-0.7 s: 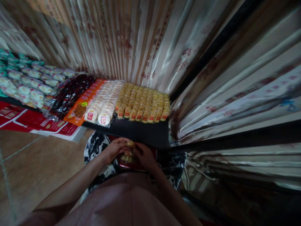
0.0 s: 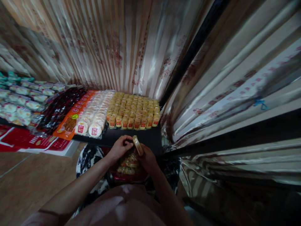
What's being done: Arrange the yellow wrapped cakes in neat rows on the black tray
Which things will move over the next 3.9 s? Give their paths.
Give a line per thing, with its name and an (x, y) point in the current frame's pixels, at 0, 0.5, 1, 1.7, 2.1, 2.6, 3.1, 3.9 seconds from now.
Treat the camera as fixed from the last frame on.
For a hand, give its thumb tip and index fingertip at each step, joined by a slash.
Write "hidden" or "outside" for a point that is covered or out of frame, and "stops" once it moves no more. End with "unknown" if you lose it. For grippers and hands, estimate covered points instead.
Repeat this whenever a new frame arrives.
yellow wrapped cake: (138, 146) (142, 137) (152, 124) (157, 125) (157, 125) (157, 125) (158, 123) (156, 125)
left hand: (134, 144)/(133, 140) (141, 132)/(139, 128) (151, 122)/(152, 115) (157, 124)/(159, 120) (159, 124)/(159, 122) (158, 123)/(159, 121) (159, 125)/(159, 122) (154, 134)/(157, 132)
right hand: (141, 144)/(135, 146) (148, 140)/(142, 139) (156, 131)/(157, 126) (161, 127)/(160, 123) (160, 126)/(160, 122) (159, 126)/(163, 123) (157, 129)/(160, 125) (155, 134)/(156, 127)

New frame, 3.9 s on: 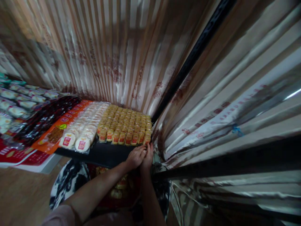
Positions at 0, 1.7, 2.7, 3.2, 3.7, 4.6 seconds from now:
yellow wrapped cake: hidden hidden (110, 171) (131, 151) (141, 141) (141, 141)
left hand: (144, 151)/(147, 148) (115, 188)/(115, 187) (110, 174)/(112, 167) (129, 154)/(132, 147) (140, 142)/(142, 138) (140, 148)/(142, 142)

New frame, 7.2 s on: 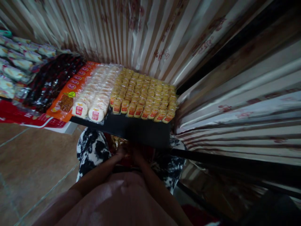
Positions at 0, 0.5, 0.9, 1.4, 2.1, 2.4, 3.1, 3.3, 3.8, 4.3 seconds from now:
yellow wrapped cake: hidden hidden (123, 148) (141, 132) (154, 117) stops
right hand: (130, 150)/(127, 149) (133, 156)/(129, 148) (131, 156)/(128, 148) (146, 143)/(146, 135) (152, 130)/(157, 122) (153, 129)/(155, 122) (159, 129)/(157, 122) (162, 127)/(162, 119) (159, 128)/(158, 119) (150, 146)/(146, 143)

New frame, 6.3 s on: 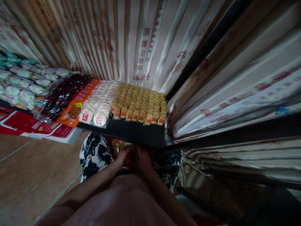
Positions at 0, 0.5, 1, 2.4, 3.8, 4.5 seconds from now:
yellow wrapped cake: hidden (128, 149) (141, 143) (156, 126) (162, 122) (162, 121)
left hand: (132, 148)/(133, 147) (129, 149)/(126, 147) (136, 138)/(133, 141) (154, 129)/(157, 124) (160, 127)/(162, 123) (160, 127)/(163, 124)
right hand: (138, 155)/(135, 147) (134, 155)/(131, 148) (142, 148)/(142, 139) (159, 129)/(162, 124) (159, 130)/(160, 126) (157, 131)/(160, 124)

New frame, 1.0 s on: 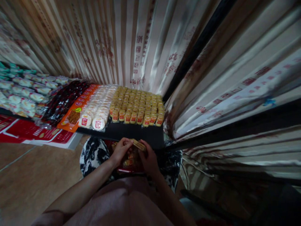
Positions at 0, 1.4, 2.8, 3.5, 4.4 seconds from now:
yellow wrapped cake: (139, 145) (154, 127) (159, 123) stops
left hand: (134, 140)/(131, 143) (152, 130)/(154, 125) (157, 128)/(159, 124) (158, 129)/(161, 125) (153, 134)/(156, 132)
right hand: (140, 150)/(140, 141) (157, 130)/(159, 125) (156, 132)/(158, 127) (155, 132)/(157, 125) (157, 134)/(158, 127)

